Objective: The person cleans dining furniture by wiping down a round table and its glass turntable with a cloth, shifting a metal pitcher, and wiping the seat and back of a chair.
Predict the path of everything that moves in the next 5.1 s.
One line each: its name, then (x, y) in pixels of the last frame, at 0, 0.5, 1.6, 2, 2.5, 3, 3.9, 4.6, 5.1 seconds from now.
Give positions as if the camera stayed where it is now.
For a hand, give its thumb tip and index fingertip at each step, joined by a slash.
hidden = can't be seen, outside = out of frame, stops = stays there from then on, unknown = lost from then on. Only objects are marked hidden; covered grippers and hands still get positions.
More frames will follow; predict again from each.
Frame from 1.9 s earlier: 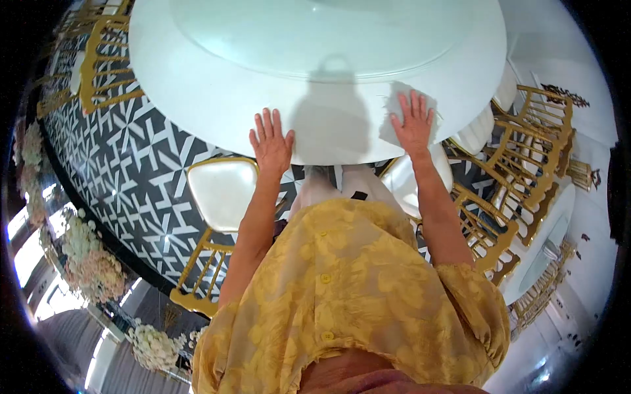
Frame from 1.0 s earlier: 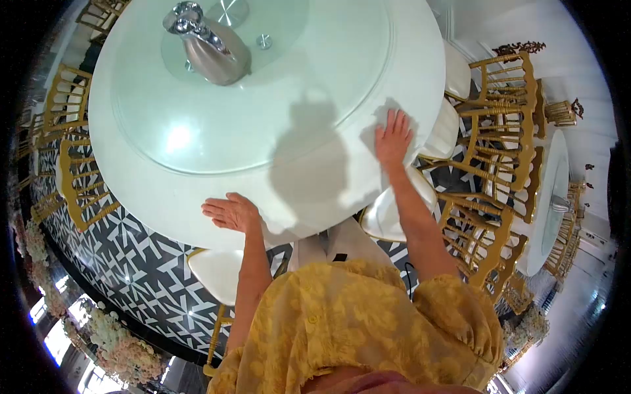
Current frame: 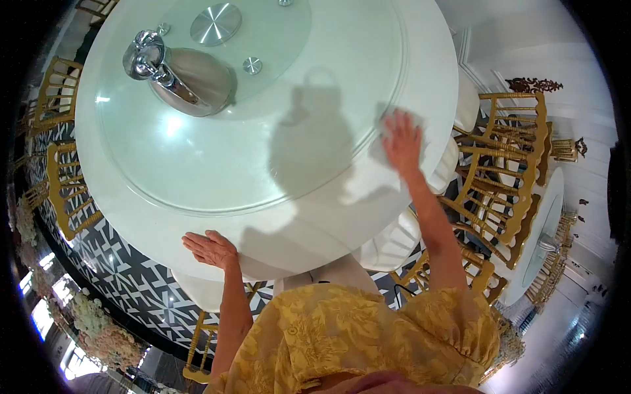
grey wiping cloth: (399, 136) (427, 114) (331, 80) (238, 158) (258, 126) (203, 155) (258, 168) (332, 70) (283, 79)
round glass turntable: (245, 84) (245, 84) (244, 97) (229, 95) (237, 82) (237, 85) (246, 106) (246, 97) (242, 88)
steel pitcher: (185, 77) (185, 77) (214, 55) (181, 76) (155, 81) (137, 82) (139, 90) (142, 75) (144, 65)
right hand: (384, 138)/(386, 117) (428, 106)/(436, 100) (324, 93)/(328, 70) (227, 179)/(223, 149) (253, 144)/(248, 123) (206, 165)/(205, 139) (230, 201)/(229, 174) (314, 78)/(325, 59) (276, 92)/(270, 73)

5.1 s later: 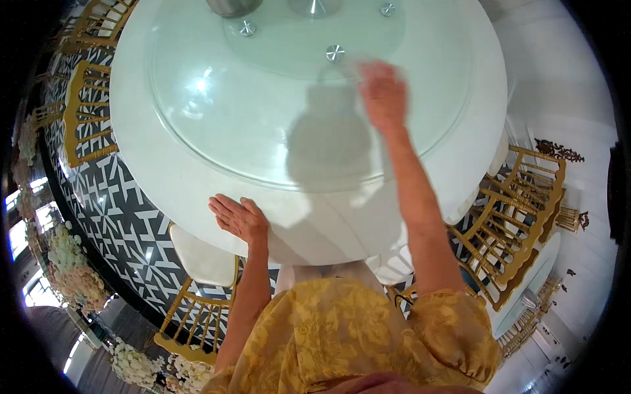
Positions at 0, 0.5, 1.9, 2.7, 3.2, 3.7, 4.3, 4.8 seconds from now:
grey wiping cloth: (375, 77) (375, 102) (414, 121) (421, 85) (431, 79) (306, 134) (425, 73) (297, 174)
round glass turntable: (311, 69) (297, 60) (308, 46) (316, 50) (309, 53) (312, 42) (321, 57) (338, 64)
steel pitcher: (233, 6) (229, 3) outside outside outside outside hidden hidden
right hand: (364, 86)/(365, 66) (356, 117)/(376, 95) (388, 134)/(414, 114) (406, 92)/(416, 75) (421, 88)/(431, 71) (282, 162)/(293, 127) (416, 80)/(422, 63) (275, 206)/(276, 174)

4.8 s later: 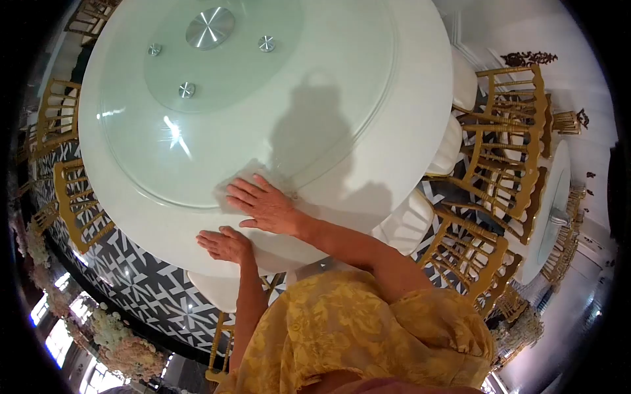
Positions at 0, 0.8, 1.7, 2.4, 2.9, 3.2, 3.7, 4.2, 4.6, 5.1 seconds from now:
grey wiping cloth: (248, 190) (320, 190) (394, 90) (407, 51) (306, 93) (285, 125) (310, 46) (327, 68) (254, 175) (361, 32)
steel pitcher: hidden hidden outside outside outside outside outside outside (280, 1) (279, 9)
right hand: (241, 225)/(230, 198) (327, 207)/(312, 198) (400, 99)/(402, 84) (410, 60)/(410, 45) (320, 108)/(304, 93) (283, 145)/(270, 129) (306, 62)/(300, 46) (311, 93)/(313, 66) (257, 208)/(241, 187) (351, 39)/(357, 22)

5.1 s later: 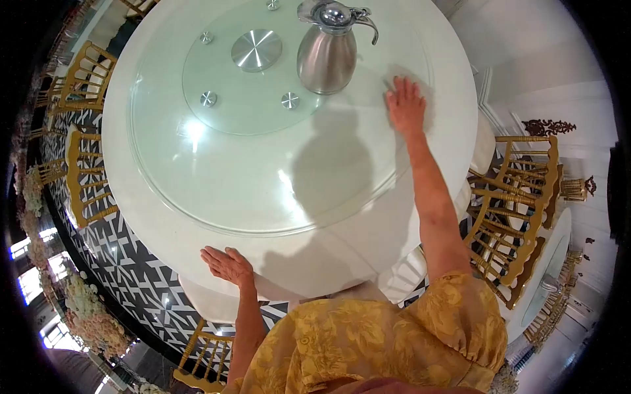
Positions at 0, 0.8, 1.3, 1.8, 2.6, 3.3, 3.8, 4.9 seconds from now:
grey wiping cloth: (400, 92) (300, 162) (374, 100) (432, 91) (474, 115) (367, 217) (408, 160) (333, 246)
round glass turntable: (274, 100) (276, 101) (271, 96) (297, 95) (213, 225) stops
steel pitcher: (328, 51) (283, 85) (261, 95) (235, 103) (224, 105) stops
right hand: (389, 97)/(398, 80) (300, 186)/(290, 171) (356, 114)/(363, 95) (432, 103)/(431, 87) (468, 117)/(473, 111) (355, 232)/(353, 217) (392, 174)/(396, 156) (329, 261)/(318, 248)

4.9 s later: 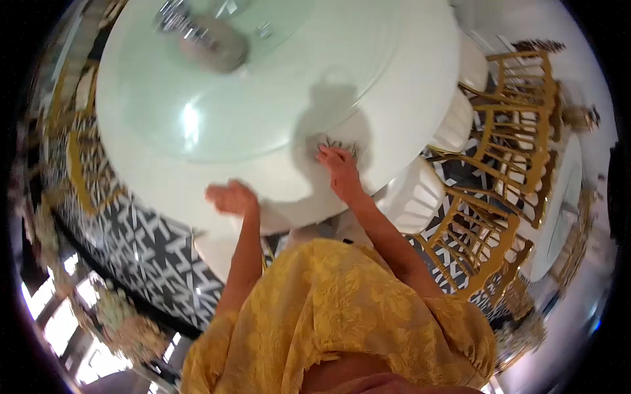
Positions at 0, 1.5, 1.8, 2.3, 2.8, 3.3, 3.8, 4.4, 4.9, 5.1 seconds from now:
grey wiping cloth: (335, 151) (224, 183) (238, 191) (177, 197) (222, 197) (231, 240) (283, 295) (285, 268) (254, 244) (243, 235)
left hand: (231, 181)/(209, 188) (255, 184)/(229, 167) (275, 191)/(242, 179) (198, 187)/(176, 184) (246, 198)/(227, 180) (220, 234)/(230, 237) (265, 295)/(275, 290) (219, 353)/(211, 353) (214, 350)/(203, 351) (215, 351)/(203, 352)
right hand: (335, 169)/(321, 155) (338, 195)/(341, 174) (338, 195)/(340, 174) (338, 196)/(340, 176) (341, 198)/(342, 177) (342, 192)/(345, 170) (298, 253)/(291, 240) (279, 264)/(279, 257) (253, 243)/(250, 236) (244, 236)/(241, 228)

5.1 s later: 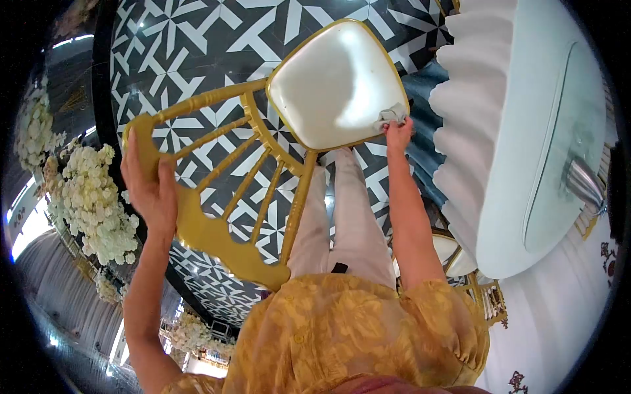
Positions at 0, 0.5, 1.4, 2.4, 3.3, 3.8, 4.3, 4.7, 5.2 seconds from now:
grey wiping cloth: (391, 116) (383, 86) (395, 57) (305, 35) (383, 56) (400, 122) (327, 141) (282, 57) (278, 116)
left hand: (158, 163)/(132, 134) (157, 154)/(133, 130) (157, 158)/(133, 137) (156, 160)/(134, 137) (158, 157)/(134, 136) (160, 162)/(143, 136) stops
right hand: (393, 119)/(400, 113) (380, 86)/(386, 80) (391, 64)/(399, 59) (303, 50)/(301, 45) (391, 60)/(388, 53) (397, 127)/(402, 126) (327, 141)/(335, 140) (278, 63)/(278, 55) (284, 127)/(286, 125)

